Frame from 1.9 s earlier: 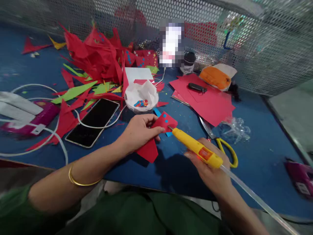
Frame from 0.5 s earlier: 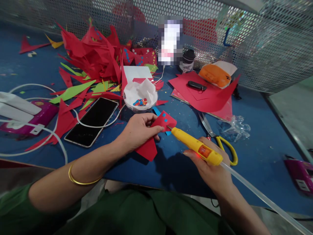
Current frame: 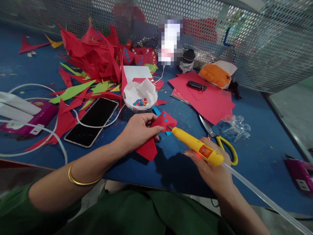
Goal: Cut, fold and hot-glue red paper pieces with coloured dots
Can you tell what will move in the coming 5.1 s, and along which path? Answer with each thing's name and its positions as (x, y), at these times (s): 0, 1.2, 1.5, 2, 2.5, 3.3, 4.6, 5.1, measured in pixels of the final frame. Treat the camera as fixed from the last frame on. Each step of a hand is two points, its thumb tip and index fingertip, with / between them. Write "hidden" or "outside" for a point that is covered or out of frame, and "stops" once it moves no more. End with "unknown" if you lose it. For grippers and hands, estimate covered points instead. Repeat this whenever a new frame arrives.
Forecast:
yellow hot glue gun: (199, 147) (199, 148) (201, 147) (230, 141) (262, 119) (239, 118) stops
left hand: (167, 128)/(164, 127) (167, 128)/(163, 127) (167, 128)/(163, 128) (167, 128)/(162, 127) (167, 128)/(162, 126) (164, 131)/(162, 131) (162, 136)/(162, 135) (161, 131)/(161, 130)
right hand: (184, 148)/(197, 155) (184, 149)/(197, 156) (187, 147)/(198, 155) (217, 143)/(211, 151) (252, 128)/(255, 124) (239, 110)/(234, 103) (137, 97)/(137, 101) (142, 89)/(141, 91)

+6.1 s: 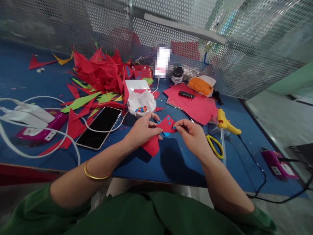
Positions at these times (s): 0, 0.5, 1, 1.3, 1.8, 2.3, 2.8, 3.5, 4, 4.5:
red paper cutout with blue dots: (159, 133) (159, 133) (159, 138) (160, 139) (161, 140) (161, 141) (160, 139) (160, 140) (160, 139) (159, 134)
left hand: (164, 131)/(159, 122) (159, 130)/(164, 129) (159, 136)/(165, 136) (159, 137)/(167, 137) (160, 138)/(167, 139) (160, 138)/(167, 139) (159, 138)/(167, 138) (159, 138)/(167, 138) (159, 137)/(167, 137) (161, 130)/(165, 130)
right hand: (176, 126)/(174, 129) (183, 131)/(179, 132) (146, 101)/(144, 104) (143, 104)/(141, 108) (141, 108)/(143, 112) (142, 108)/(144, 111) (142, 103)/(142, 108) (137, 108)/(138, 112) (137, 105)/(137, 109) (151, 103)/(150, 105)

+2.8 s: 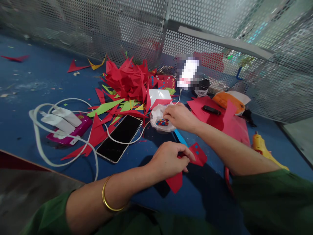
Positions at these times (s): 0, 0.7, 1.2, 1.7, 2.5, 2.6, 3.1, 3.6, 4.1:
red paper cutout with blue dots: (186, 164) (186, 164) (186, 163) (185, 157) (184, 160) (184, 161) (188, 160) stops
left hand: (186, 161)/(194, 163) (185, 161)/(195, 164) (185, 160)/(194, 162) (188, 152)/(193, 153) (188, 155)/(192, 157) (190, 156)/(192, 158) (192, 158)/(193, 161) (191, 158)/(193, 160) (190, 155)/(193, 156)
right hand: (166, 115)/(165, 120) (160, 119)/(160, 123) (161, 117)/(159, 120) (184, 121)/(181, 123) (169, 114)/(167, 119) (169, 115)/(167, 119) (171, 117)/(169, 120) (171, 116)/(169, 119) (175, 109)/(173, 111)

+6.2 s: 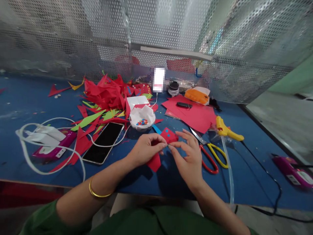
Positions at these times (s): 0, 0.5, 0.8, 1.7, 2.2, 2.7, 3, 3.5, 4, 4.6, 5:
small blue dot: (168, 145) (169, 143) (169, 142) (176, 141) (175, 142) (175, 143) (176, 144) (171, 147) (170, 147) (172, 146) (175, 146)
left hand: (167, 145)/(166, 146) (167, 141)/(165, 143) (168, 141)/(166, 143) (169, 144)/(165, 147) (168, 146)/(163, 143) (166, 143)/(159, 140) (162, 142)/(161, 142) (168, 145)/(169, 145) (170, 146)/(168, 148) (171, 145)/(169, 148) (168, 148)/(163, 142)
right hand: (171, 145)/(170, 146) (173, 144)/(172, 144) (173, 143)/(173, 144) (178, 142)/(177, 144) (177, 143)/(177, 144) (177, 144)/(177, 146) (178, 144)/(177, 146) (173, 148)/(173, 149) (173, 148)/(173, 149) (175, 146)/(175, 147) (177, 146)/(177, 148)

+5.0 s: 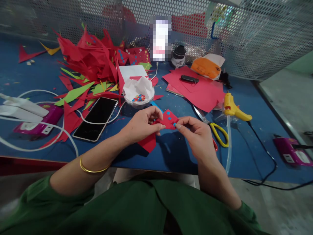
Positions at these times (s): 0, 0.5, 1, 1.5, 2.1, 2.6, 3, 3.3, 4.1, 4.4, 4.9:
yellow hot glue gun: (233, 108) (233, 108) (233, 108) (233, 108) (233, 108) (233, 108) (233, 108) (233, 108) (233, 108) (234, 108) (228, 105)
red paper cutout with blue dots: (159, 128) (156, 130) (156, 130) (157, 130) (159, 127) (159, 127) (158, 127) (159, 132) (170, 116) (168, 115) (168, 116)
small blue dot: (175, 125) (169, 129) (168, 129) (168, 127) (171, 126) (171, 126) (171, 125) hidden hidden hidden hidden
left hand: (167, 127)/(162, 120) (167, 130)/(166, 131) (168, 131)/(165, 133) (167, 129)/(167, 132) (168, 127)/(167, 129) (165, 124)/(164, 130) (165, 124)/(164, 129) (167, 130)/(164, 137) (160, 110)/(160, 111) (159, 106)/(154, 107) (159, 107)/(156, 107)
right hand: (177, 125)/(177, 127) (172, 127)/(171, 131) (171, 128)/(171, 131) (173, 125)/(177, 116) (171, 125)/(174, 119) (170, 124)/(173, 119) (178, 119)/(177, 115) (174, 121)/(176, 116) (195, 117)/(196, 116) (241, 118)/(240, 103) (234, 113)/(230, 108)

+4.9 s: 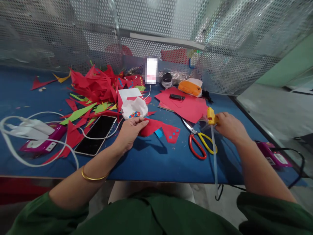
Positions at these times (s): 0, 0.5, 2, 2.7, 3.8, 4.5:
yellow hot glue gun: (211, 117) (235, 105) (173, 133) stops
right hand: (217, 123)/(213, 120) (223, 112)/(221, 110) (167, 138)/(167, 137) (167, 138)/(169, 138) (168, 138)/(170, 139) (167, 138)/(172, 139)

